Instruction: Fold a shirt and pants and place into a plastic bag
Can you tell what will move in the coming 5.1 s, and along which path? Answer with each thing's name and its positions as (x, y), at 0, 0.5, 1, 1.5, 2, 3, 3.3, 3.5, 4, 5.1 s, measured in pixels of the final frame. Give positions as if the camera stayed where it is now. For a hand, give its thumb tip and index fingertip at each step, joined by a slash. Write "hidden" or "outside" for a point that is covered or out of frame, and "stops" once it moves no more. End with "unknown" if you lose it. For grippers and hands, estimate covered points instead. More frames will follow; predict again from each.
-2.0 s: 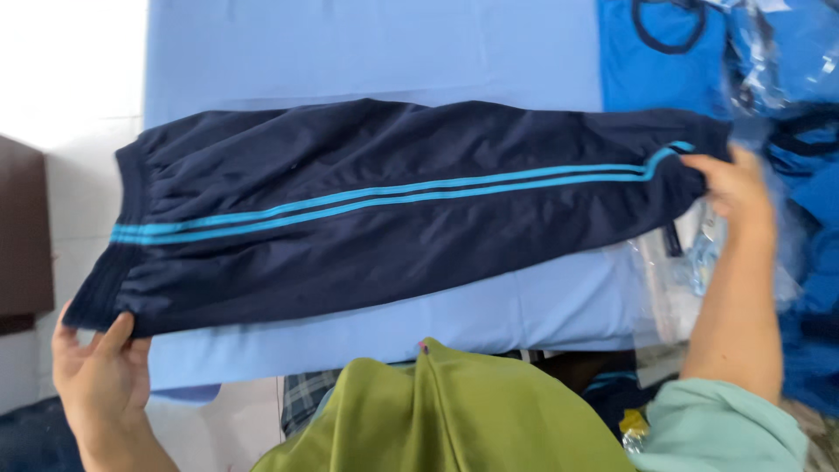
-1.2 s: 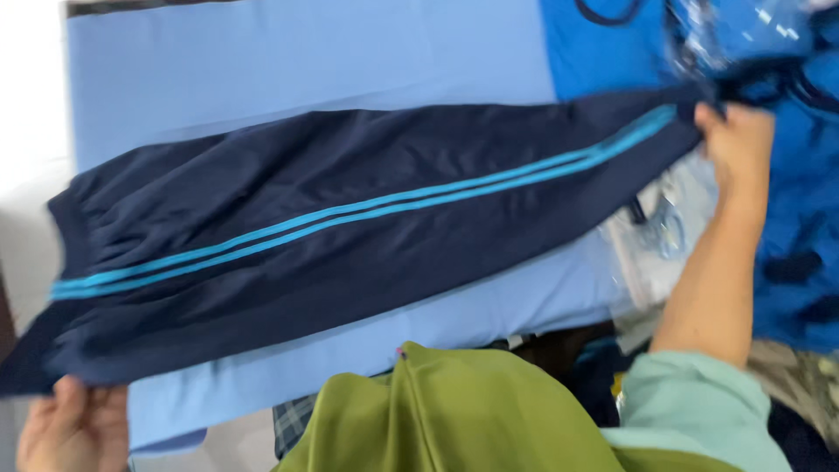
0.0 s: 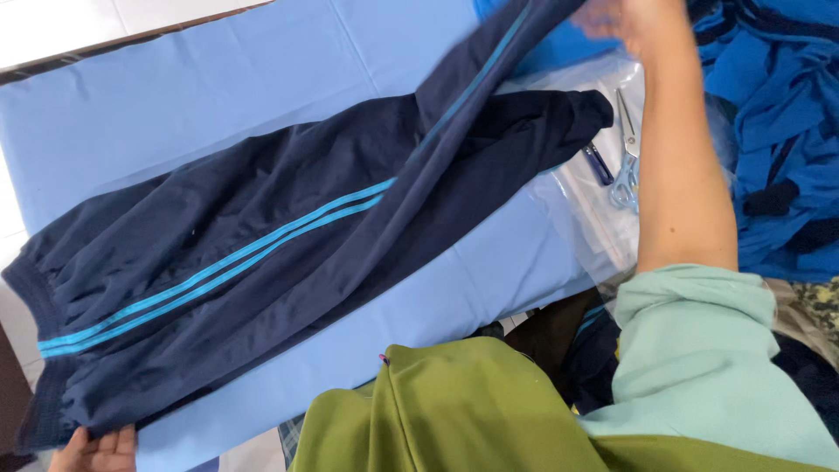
navy track pants with light blue stripes: (302, 243) (302, 244) (309, 241) (306, 245) (309, 240) (314, 239) (320, 244) (308, 240) (315, 247) (334, 220)
left hand: (90, 430)/(80, 419) (90, 427)/(108, 415) (82, 423)/(91, 430) (92, 429)/(89, 430) (87, 430)/(82, 416) (86, 438)/(92, 430) (73, 427)/(103, 444) (92, 437)/(76, 434) (85, 430)/(97, 443) (73, 427)/(50, 446)
right hand: outside (666, 67)/(671, 74) (601, 129)/(630, 143) (643, 111)/(663, 96) (645, 61)/(647, 75) (628, 109)/(634, 76) (635, 51)/(632, 49) (555, 61)/(585, 61) (624, 102)/(633, 113) (630, 111)/(642, 120)

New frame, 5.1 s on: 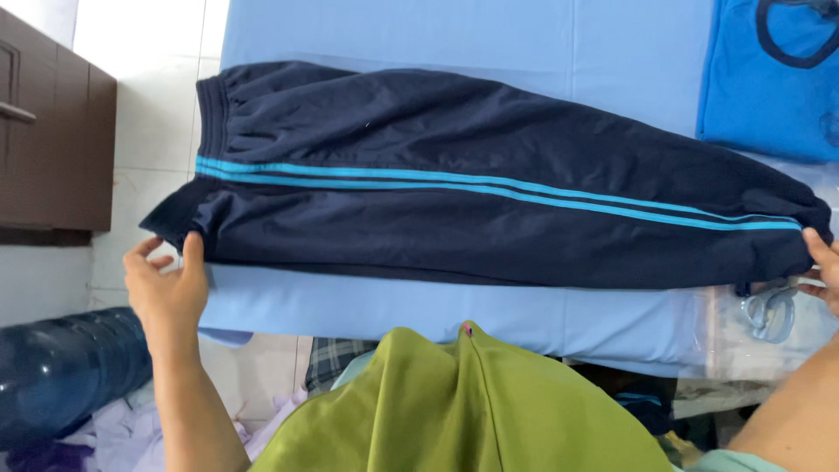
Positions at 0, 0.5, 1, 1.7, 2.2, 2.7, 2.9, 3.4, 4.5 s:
navy track pants with light blue stripes: (472, 186) (461, 204) (471, 209) (466, 211) (460, 213) (480, 212) (477, 213) (474, 216) (483, 219)
left hand: (193, 248)/(166, 253) (171, 265)/(111, 250) (236, 160)/(223, 125) (263, 134)/(252, 134) (246, 157)/(238, 145) (286, 166)/(291, 168) (299, 175)/(299, 181) (293, 160)/(275, 142) (217, 123)/(210, 140)

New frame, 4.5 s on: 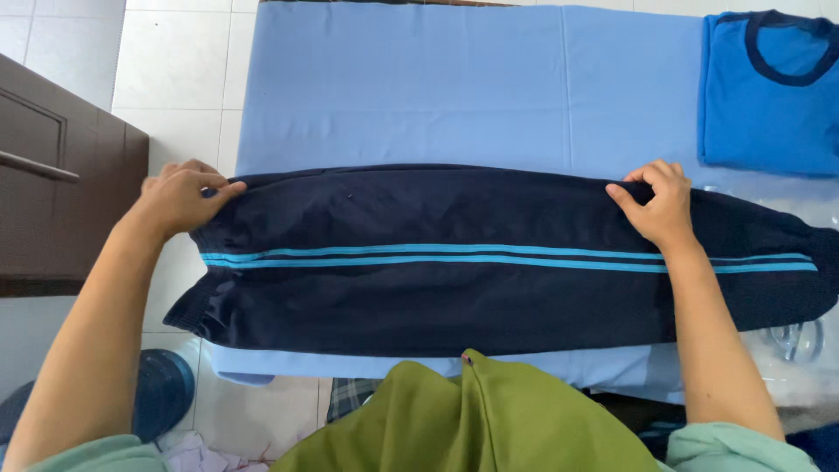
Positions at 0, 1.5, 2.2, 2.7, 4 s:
navy track pants with light blue stripes: (492, 258) (496, 256) (478, 263) (483, 263) (474, 257)
left hand: (239, 186)/(234, 200) (294, 207)/(284, 193) (304, 271)/(261, 277) (253, 206)/(224, 237) (201, 205)/(215, 216)
right hand: (612, 194)/(629, 192) (636, 211)/(659, 180) (422, 220)/(444, 227) (441, 189)/(452, 197) (616, 198)/(624, 192)

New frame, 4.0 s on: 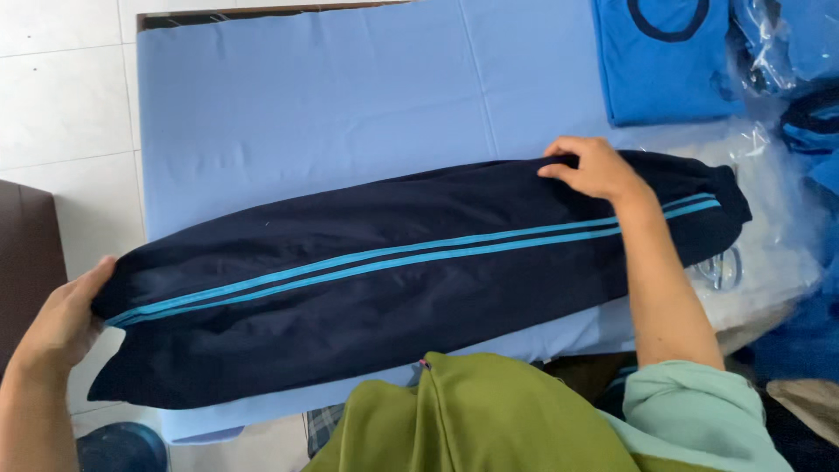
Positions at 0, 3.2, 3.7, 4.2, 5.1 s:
navy track pants with light blue stripes: (419, 262) (405, 263) (429, 248) (399, 261) (282, 312)
left hand: (114, 270)/(134, 278) (255, 229)/(261, 232) unknown

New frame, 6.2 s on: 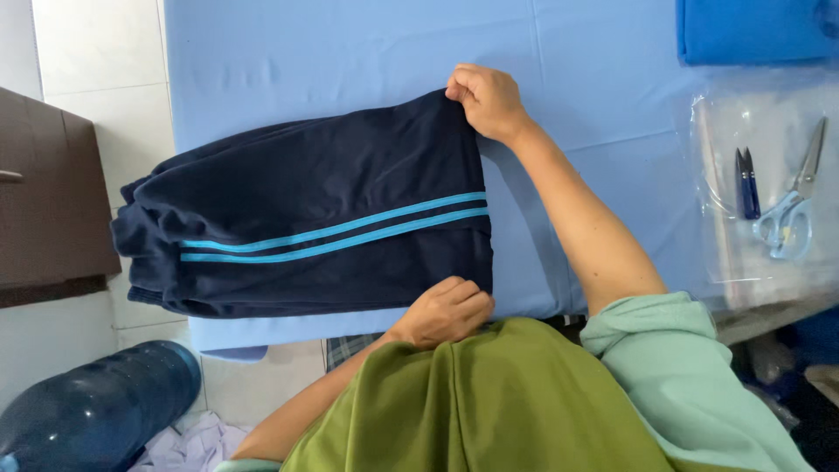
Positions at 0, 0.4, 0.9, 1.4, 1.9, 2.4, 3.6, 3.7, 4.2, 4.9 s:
left hand: (486, 310)/(481, 315) (504, 285)/(494, 279) (478, 281)/(488, 272) (495, 296)/(492, 320) (472, 305)/(480, 283) (418, 283)/(420, 253) (249, 210)/(217, 173) (248, 210)/(216, 173) (247, 211)/(216, 173) (152, 232)/(145, 188)
right hand: (458, 88)/(458, 104) (448, 86)/(454, 98) (446, 87)/(452, 100) (445, 89)/(453, 102) (446, 91)/(453, 102) (421, 175)/(423, 121) (389, 292)/(405, 293) (389, 299)/(407, 302) (377, 326)/(398, 323) (432, 275)/(420, 241)

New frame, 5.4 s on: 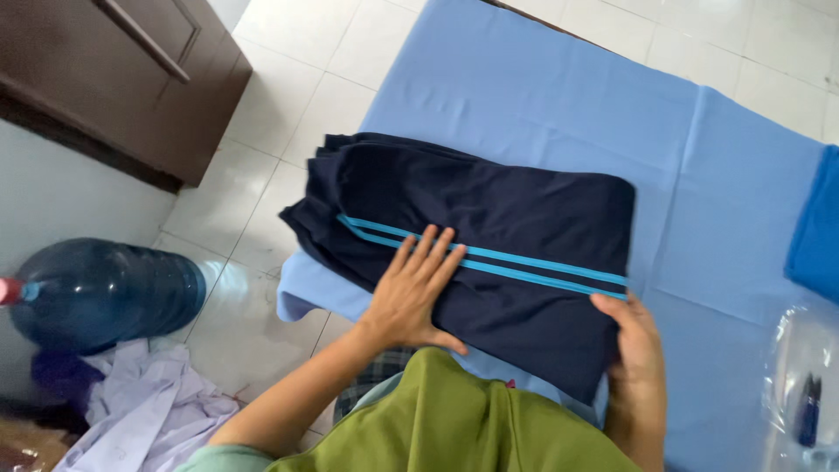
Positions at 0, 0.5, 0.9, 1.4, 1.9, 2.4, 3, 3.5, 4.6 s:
navy track pants with light blue stripes: (472, 256) (426, 227) (406, 225) (410, 225) (417, 227) (421, 227) (422, 228) (421, 229) (432, 227)
left hand: (465, 367)/(466, 253) (467, 309)/(466, 284) (463, 316)/(448, 320) (415, 330)/(390, 365) (468, 337)/(471, 333) (469, 342)/(459, 366) (444, 370)/(440, 367) (382, 315)/(396, 335) (350, 244)/(352, 209)
right hand: (595, 304)/(595, 288) (387, 251)/(401, 254) (423, 235)/(409, 209) (457, 219)/(461, 182) (498, 181)/(501, 179) (500, 180)/(502, 181) (501, 181)/(505, 183) (500, 179)/(506, 183) (411, 301)/(420, 243)

